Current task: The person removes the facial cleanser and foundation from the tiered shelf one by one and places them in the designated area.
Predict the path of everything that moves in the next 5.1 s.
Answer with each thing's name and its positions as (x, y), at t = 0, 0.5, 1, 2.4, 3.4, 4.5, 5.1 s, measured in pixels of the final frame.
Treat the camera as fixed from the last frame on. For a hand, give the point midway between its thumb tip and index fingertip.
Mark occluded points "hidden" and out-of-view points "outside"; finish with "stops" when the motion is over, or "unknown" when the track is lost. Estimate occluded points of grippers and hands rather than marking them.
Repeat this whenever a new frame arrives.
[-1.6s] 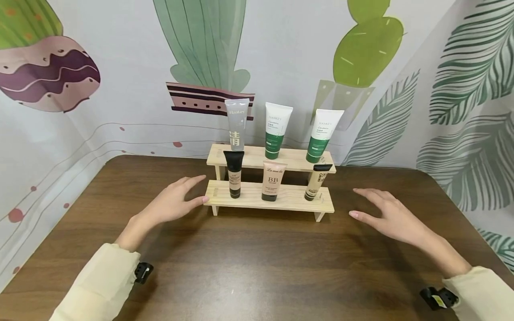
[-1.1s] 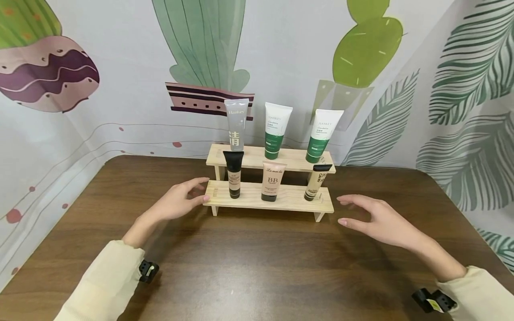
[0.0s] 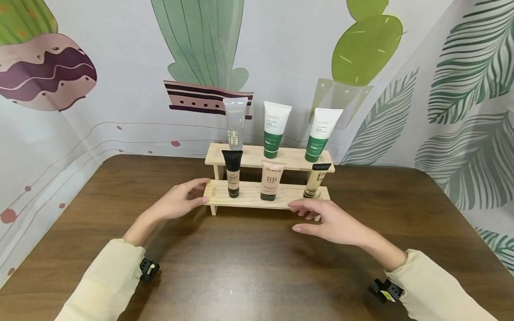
black and beige foundation tube: (233, 173) (233, 173) (233, 173) (233, 173) (232, 182) (268, 204) (307, 206)
right hand: (293, 219) (264, 219) (246, 207) (232, 187) (232, 195) (270, 220) (307, 221)

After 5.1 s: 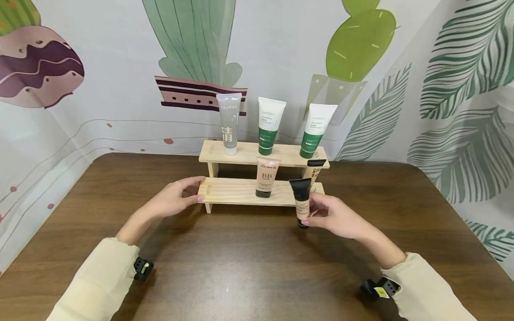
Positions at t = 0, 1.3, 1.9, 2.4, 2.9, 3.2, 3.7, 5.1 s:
black and beige foundation tube: (302, 202) (357, 176) (356, 178) (353, 179) stops
right hand: (303, 218) (357, 189) (357, 191) (356, 189) (355, 189) (355, 190) (356, 186) (361, 186)

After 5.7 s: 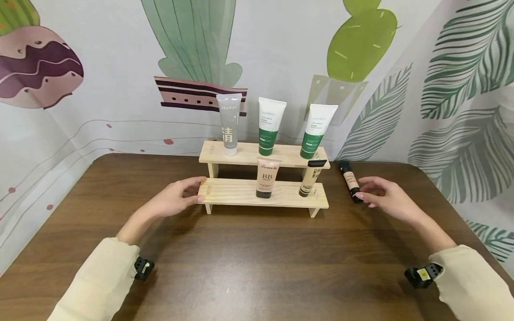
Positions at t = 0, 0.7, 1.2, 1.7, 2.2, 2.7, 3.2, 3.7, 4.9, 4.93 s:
pink BB cream tube: (266, 178) (266, 178) (266, 178) (266, 178) (266, 178) (266, 178) (267, 179) (272, 183) (316, 203) (319, 203)
right hand: (360, 188) (335, 194) (318, 204) (293, 206) (277, 195) (267, 190) (267, 188) (272, 192) (317, 213) (319, 213)

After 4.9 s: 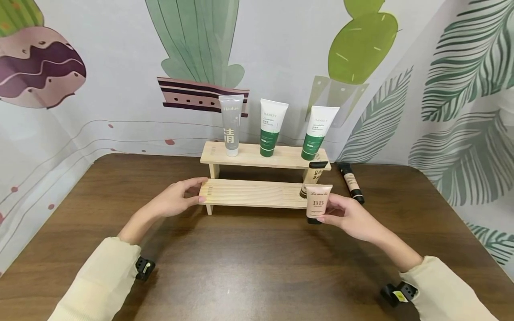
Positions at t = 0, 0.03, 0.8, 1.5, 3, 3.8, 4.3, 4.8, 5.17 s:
pink BB cream tube: (317, 204) (320, 204) (356, 197) (375, 186) (368, 186) stops
right hand: (318, 214) (320, 214) (360, 208) (380, 197) stops

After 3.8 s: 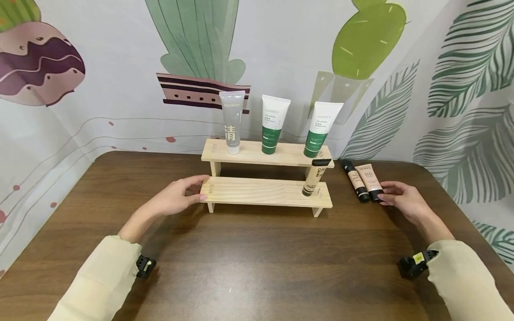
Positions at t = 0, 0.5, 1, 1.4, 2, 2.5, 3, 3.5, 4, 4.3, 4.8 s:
right hand: (382, 190) (381, 191) (381, 192) (382, 192) (387, 189) (378, 187) (356, 187) (336, 192) (322, 192) (318, 191) (314, 190)

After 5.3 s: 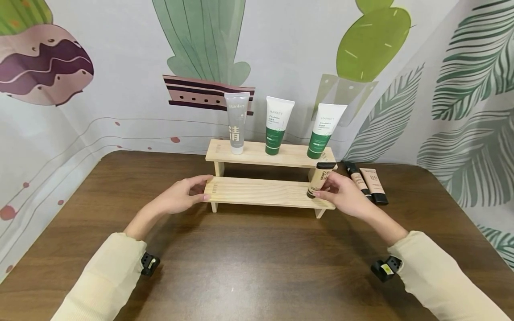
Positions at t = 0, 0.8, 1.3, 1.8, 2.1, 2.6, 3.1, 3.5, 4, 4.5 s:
tan foundation tube with black ends: (320, 180) (338, 181) (363, 185) (384, 184) (394, 184) (398, 187) (394, 187) stops
right hand: (318, 191) (340, 196) (365, 197) (387, 197) (397, 197) (401, 197) (397, 195) stops

